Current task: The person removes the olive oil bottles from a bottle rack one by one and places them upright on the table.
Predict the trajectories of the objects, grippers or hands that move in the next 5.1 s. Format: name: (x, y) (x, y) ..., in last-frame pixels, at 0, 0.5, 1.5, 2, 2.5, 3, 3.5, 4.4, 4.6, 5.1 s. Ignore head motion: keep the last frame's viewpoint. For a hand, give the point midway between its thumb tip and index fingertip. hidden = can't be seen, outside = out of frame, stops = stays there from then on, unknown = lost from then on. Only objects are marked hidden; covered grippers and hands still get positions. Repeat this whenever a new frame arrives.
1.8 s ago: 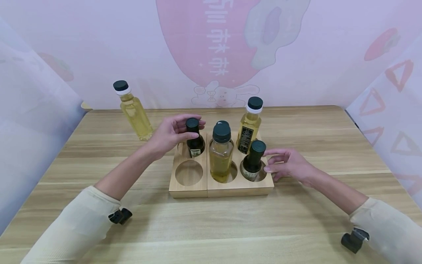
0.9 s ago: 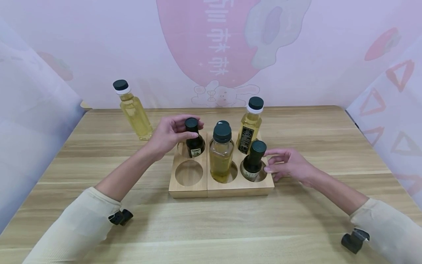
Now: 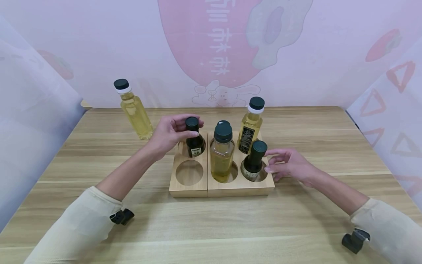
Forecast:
small dark olive oil bottle: (194, 137) (193, 135) (193, 132) (190, 130) (187, 126) (178, 120) (172, 114) (166, 109) (166, 109) (168, 114)
left hand: (192, 126) (191, 122) (189, 115) (186, 112) (181, 106) (172, 97) (164, 91) (159, 90) (159, 92) (161, 96)

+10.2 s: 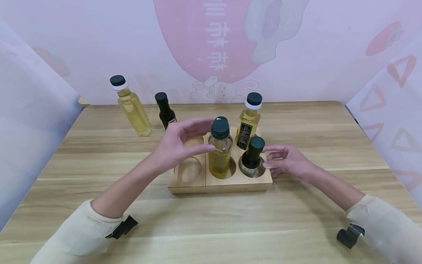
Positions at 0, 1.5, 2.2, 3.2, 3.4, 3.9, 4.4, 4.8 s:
clear olive oil bottle with dark green cap: (220, 151) (220, 151) (220, 150) (210, 131) (204, 127) (191, 117) (186, 107) (185, 104)
left hand: (206, 135) (220, 134) (220, 130) (207, 103) (201, 98) (187, 88) (181, 80) (179, 75)

